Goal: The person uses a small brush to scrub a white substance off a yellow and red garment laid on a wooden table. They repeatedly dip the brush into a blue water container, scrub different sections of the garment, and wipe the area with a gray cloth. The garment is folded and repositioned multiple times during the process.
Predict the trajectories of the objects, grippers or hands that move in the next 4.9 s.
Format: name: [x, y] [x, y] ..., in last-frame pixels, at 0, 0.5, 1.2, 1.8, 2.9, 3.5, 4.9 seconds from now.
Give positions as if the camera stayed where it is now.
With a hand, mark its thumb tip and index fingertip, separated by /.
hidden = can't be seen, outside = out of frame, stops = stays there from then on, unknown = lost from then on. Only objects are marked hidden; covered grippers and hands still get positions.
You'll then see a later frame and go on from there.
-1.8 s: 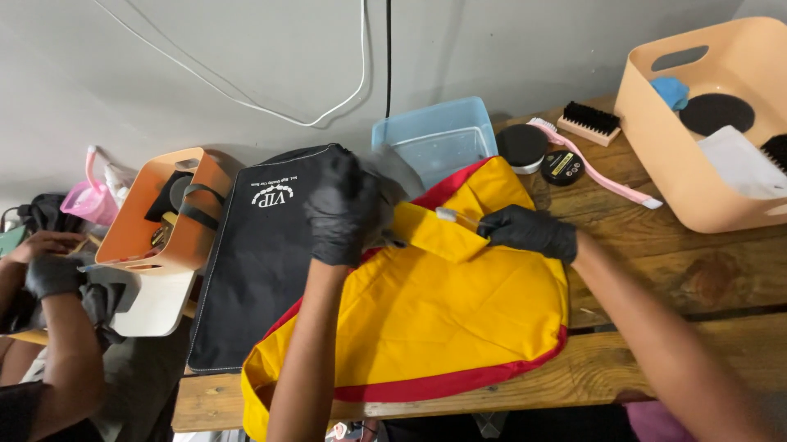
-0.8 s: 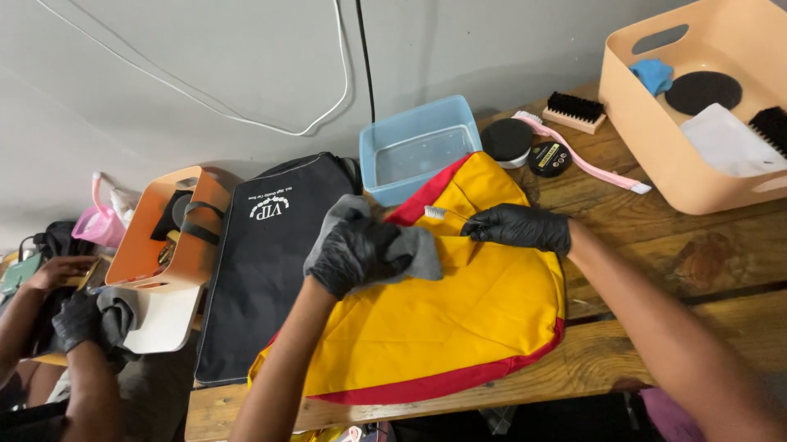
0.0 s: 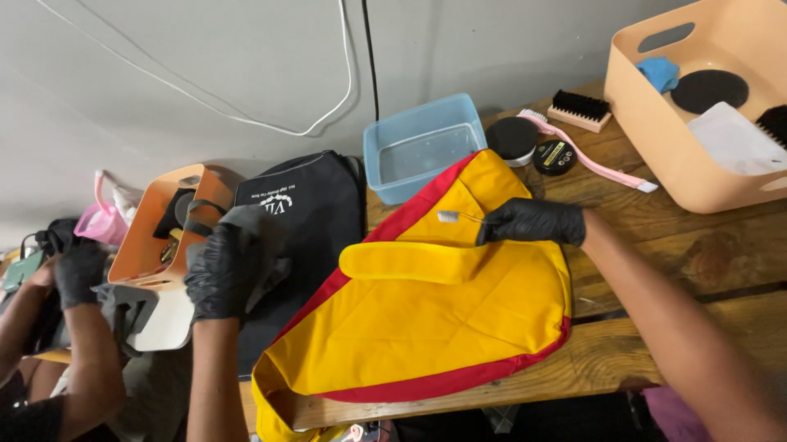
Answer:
yellow and red fabric sling bag: [437, 304] [439, 298] [446, 294] [446, 299] [421, 289] [401, 322] [460, 278]
gray cloth: [246, 252] [271, 275] stops
small clear toothbrush: [473, 220] [495, 141] [448, 213] [560, 201] [566, 239] stops
left hand: [263, 245]/[239, 243] [413, 293]/[385, 243] [383, 295]/[371, 291] [326, 410]/[302, 388] [260, 390]/[239, 372] [216, 369]/[218, 324] [419, 287]/[397, 258]
right hand: [487, 235]/[474, 237] [512, 169]/[506, 143] [471, 217]/[455, 197] [575, 194]/[598, 196] [455, 215]/[459, 165] [323, 320]/[276, 239] [578, 171]/[597, 152]

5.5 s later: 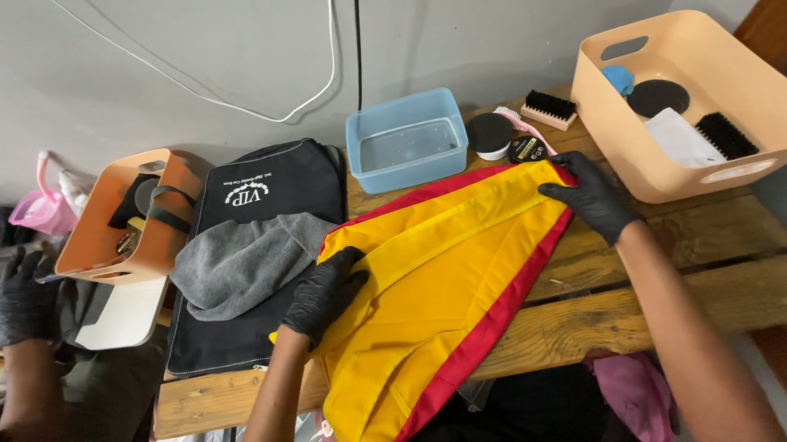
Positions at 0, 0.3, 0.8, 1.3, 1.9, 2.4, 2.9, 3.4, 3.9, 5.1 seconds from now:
small clear toothbrush: [554, 222] [554, 222] [528, 193] [505, 166] [363, 137] [389, 127] [418, 210] [416, 196] [408, 208] [391, 214]
left hand: [366, 274]/[364, 260] [378, 286]/[362, 263] [368, 276]/[365, 248] [380, 263]/[385, 247] [378, 268]/[386, 233] [400, 266]/[397, 228] [410, 249]/[402, 216] [405, 252]/[407, 212] [405, 263]/[409, 217] [403, 265]/[407, 219]
right hand: [540, 187]/[548, 166] [581, 176]/[578, 167] [570, 225]/[571, 169] [571, 185]/[546, 151] [408, 140]/[422, 127] [436, 147]/[438, 132] [452, 229]/[444, 207] [448, 222]/[437, 206] [443, 229]/[433, 216] [432, 226]/[420, 210]

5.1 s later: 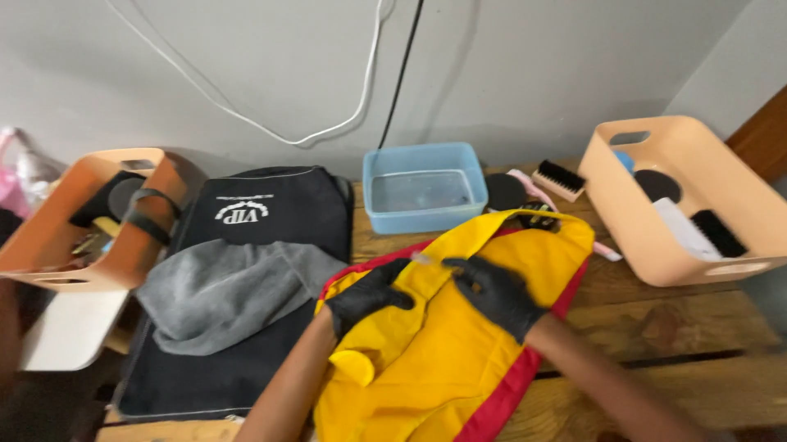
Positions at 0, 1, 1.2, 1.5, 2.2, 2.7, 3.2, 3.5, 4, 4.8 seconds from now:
small clear toothbrush: [443, 266] [448, 260] [440, 282] [452, 275] [438, 294] [439, 289] [446, 277] [448, 273] [455, 266] [441, 194]
left hand: [428, 319]/[431, 270] [427, 322]/[437, 272] [430, 321]/[439, 270] [431, 314]/[436, 263] [435, 323]/[441, 266] [437, 320]/[443, 261] [434, 317]/[440, 262] [435, 302]/[431, 264] [430, 304]/[432, 264] [435, 315]/[436, 274]
right hand: [452, 280]/[442, 262] [458, 276]/[455, 257] [455, 291]/[448, 277] [459, 290]/[455, 275] [451, 298]/[445, 284] [450, 294]/[445, 279] [457, 286]/[455, 273] [461, 279]/[459, 268] [466, 274]/[463, 266] [444, 184]/[447, 181]

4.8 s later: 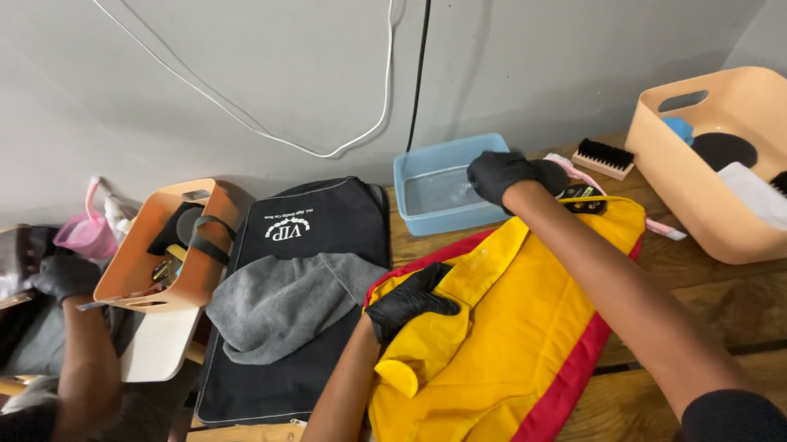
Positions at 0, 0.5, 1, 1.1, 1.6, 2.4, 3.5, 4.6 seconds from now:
small clear toothbrush: [470, 188] [505, 207] [499, 282] [490, 291] [487, 292] [514, 269] [477, 287] [481, 198]
left hand: [471, 318]/[470, 274] [468, 316]/[471, 268] [454, 294]/[445, 260] [454, 305]/[443, 266] [456, 309]/[449, 267] [456, 306]/[449, 267] [453, 302]/[446, 264] [450, 306]/[448, 271]
right hand: [471, 177]/[474, 173] [508, 223]/[511, 209] [511, 299]/[504, 284] [508, 303]/[501, 288] [506, 296]/[498, 283] [517, 289]/[509, 272] [490, 299]/[484, 286] [487, 205]/[490, 204]

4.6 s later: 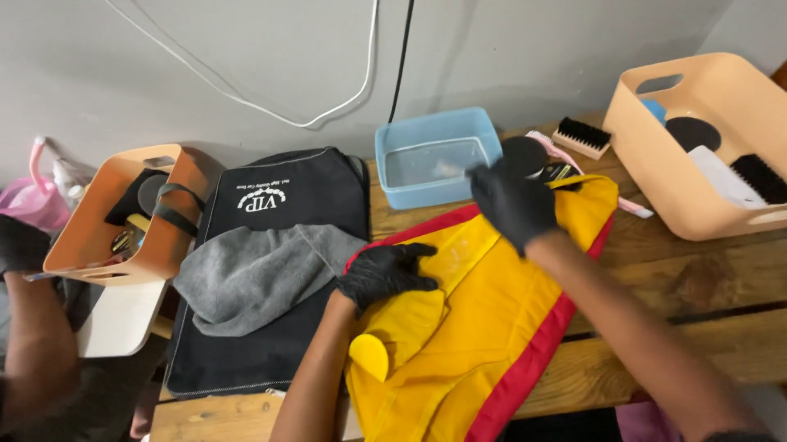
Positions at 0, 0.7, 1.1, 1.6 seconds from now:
small clear toothbrush: [467, 173] [505, 190] [519, 263] [506, 262]
left hand: [434, 283]/[432, 248] [441, 266]/[436, 262] [455, 269]/[444, 264] [456, 264]/[453, 249]
right hand: [473, 180]/[475, 180] [510, 197]/[506, 182] [530, 271]/[526, 259] [519, 271]/[516, 256]

